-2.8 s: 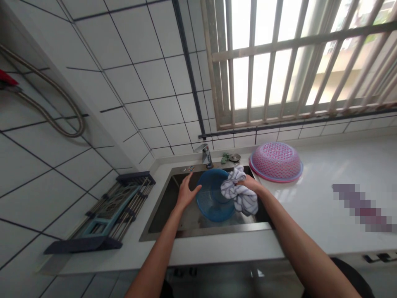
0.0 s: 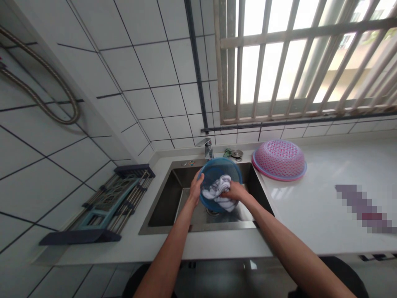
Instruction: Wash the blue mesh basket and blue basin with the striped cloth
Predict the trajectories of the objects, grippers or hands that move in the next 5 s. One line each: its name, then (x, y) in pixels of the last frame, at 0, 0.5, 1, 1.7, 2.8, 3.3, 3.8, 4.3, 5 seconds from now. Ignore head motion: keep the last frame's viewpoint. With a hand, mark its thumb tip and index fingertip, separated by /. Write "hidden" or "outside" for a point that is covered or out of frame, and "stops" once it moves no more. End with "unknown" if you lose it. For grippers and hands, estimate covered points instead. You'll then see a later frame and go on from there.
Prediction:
translucent blue basin: (221, 184) (229, 189) (224, 183) (231, 182) (224, 183) (223, 192) (217, 182) (219, 180) (227, 192)
striped cloth: (221, 191) (221, 178) (226, 172) (217, 186) (215, 190) (226, 179) (220, 186) (213, 195) (215, 191)
left hand: (204, 173)/(205, 169) (211, 175)/(213, 172) (208, 175)/(209, 171) (207, 172)/(216, 174) (206, 173)/(211, 175) (209, 184)/(211, 177) (203, 180)/(203, 169) (200, 172)/(203, 171) (209, 176)/(214, 176)
right hand: (223, 193)/(226, 184) (225, 179)/(223, 173) (227, 173)/(226, 170) (218, 191)/(216, 189) (216, 193)/(214, 190) (229, 177)/(226, 176) unknown

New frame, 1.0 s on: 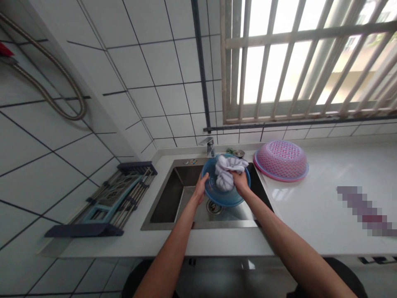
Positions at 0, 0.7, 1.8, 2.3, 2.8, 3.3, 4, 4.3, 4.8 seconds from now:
translucent blue basin: (226, 181) (233, 181) (226, 182) (225, 190) (219, 180) (221, 179) (228, 190) (223, 186) (222, 191)
striped cloth: (227, 171) (218, 185) (216, 188) (227, 178) (221, 185) (214, 193) (217, 190) (224, 188) (241, 182)
left hand: (210, 173)/(211, 170) (209, 170)/(217, 173) (207, 172)/(212, 173) (210, 183)/(213, 175) (204, 178)/(205, 167) (202, 170)/(205, 169) (211, 174)/(215, 175) (206, 173)/(209, 175) (204, 175)/(201, 170)
right hand: (228, 172)/(227, 169) (220, 189)/(217, 187) (218, 191)/(215, 188) (231, 176)/(227, 175) unknown

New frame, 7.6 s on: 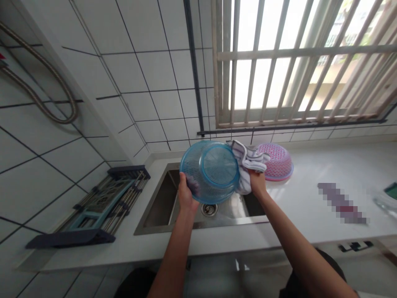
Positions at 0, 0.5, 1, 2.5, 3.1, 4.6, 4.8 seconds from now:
translucent blue basin: (210, 171) (206, 171) (199, 166) (305, 162) (301, 141) (267, 157) (270, 159)
striped cloth: (248, 164) (218, 178) (213, 199) (209, 197) (189, 195) (99, 200) (99, 200)
left hand: (183, 170)/(193, 170) (183, 173)/(192, 176) (165, 174)/(181, 169) (213, 195)/(204, 185) (192, 193)/(185, 186) (188, 176)/(189, 172) (187, 180)/(189, 179)
right hand: (244, 164)/(243, 165) (216, 189)/(210, 175) (220, 198)/(217, 184) (264, 184)/(267, 171) (296, 157)/(295, 154) (266, 149)/(265, 145) (241, 161)/(239, 161)

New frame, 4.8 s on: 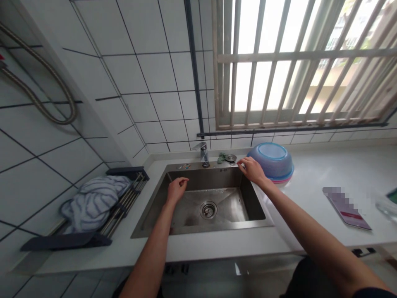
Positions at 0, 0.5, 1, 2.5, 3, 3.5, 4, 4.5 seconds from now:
green scouring pad: (223, 157) (220, 161) (221, 164) (213, 184) (206, 183) (207, 183) (207, 182) (190, 194)
left hand: (186, 183)/(189, 182) (187, 186)/(190, 186) (189, 187)/(192, 187) (188, 165)/(190, 150) (198, 146)/(203, 145) (197, 150)/(203, 146) (182, 173)/(185, 163) (182, 179)/(186, 174)
right hand: (241, 164)/(239, 164) (219, 162)/(220, 161) (224, 164)/(223, 163) (211, 175)/(212, 180) (211, 178)/(209, 179) (205, 176)/(206, 179) (204, 173)/(204, 178) (207, 170)/(211, 179)

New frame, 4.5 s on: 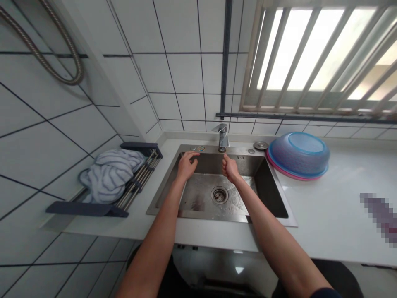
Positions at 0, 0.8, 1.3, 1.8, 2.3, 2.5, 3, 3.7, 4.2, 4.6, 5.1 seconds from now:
green scouring pad: (206, 177) (169, 196) (252, 220) (160, 235) (263, 230) (217, 223) (220, 222) (161, 179) (172, 155) (174, 151) (170, 142)
left hand: (196, 160)/(200, 155) (162, 167)/(167, 163) (142, 204)/(146, 199) (150, 190)/(156, 186) (147, 208)/(152, 205) (146, 205)/(150, 203) (148, 212)/(150, 210) (142, 217)/(146, 212) stops
right hand: (224, 153)/(227, 163) (175, 200)/(168, 200) (249, 213)/(244, 221) (167, 226)/(161, 234) (268, 224)/(262, 235) (219, 217)/(213, 225) (223, 218)/(217, 225) (166, 175)/(166, 177) (176, 154)/(176, 155) (178, 152)/(177, 151) (174, 141)/(174, 140)

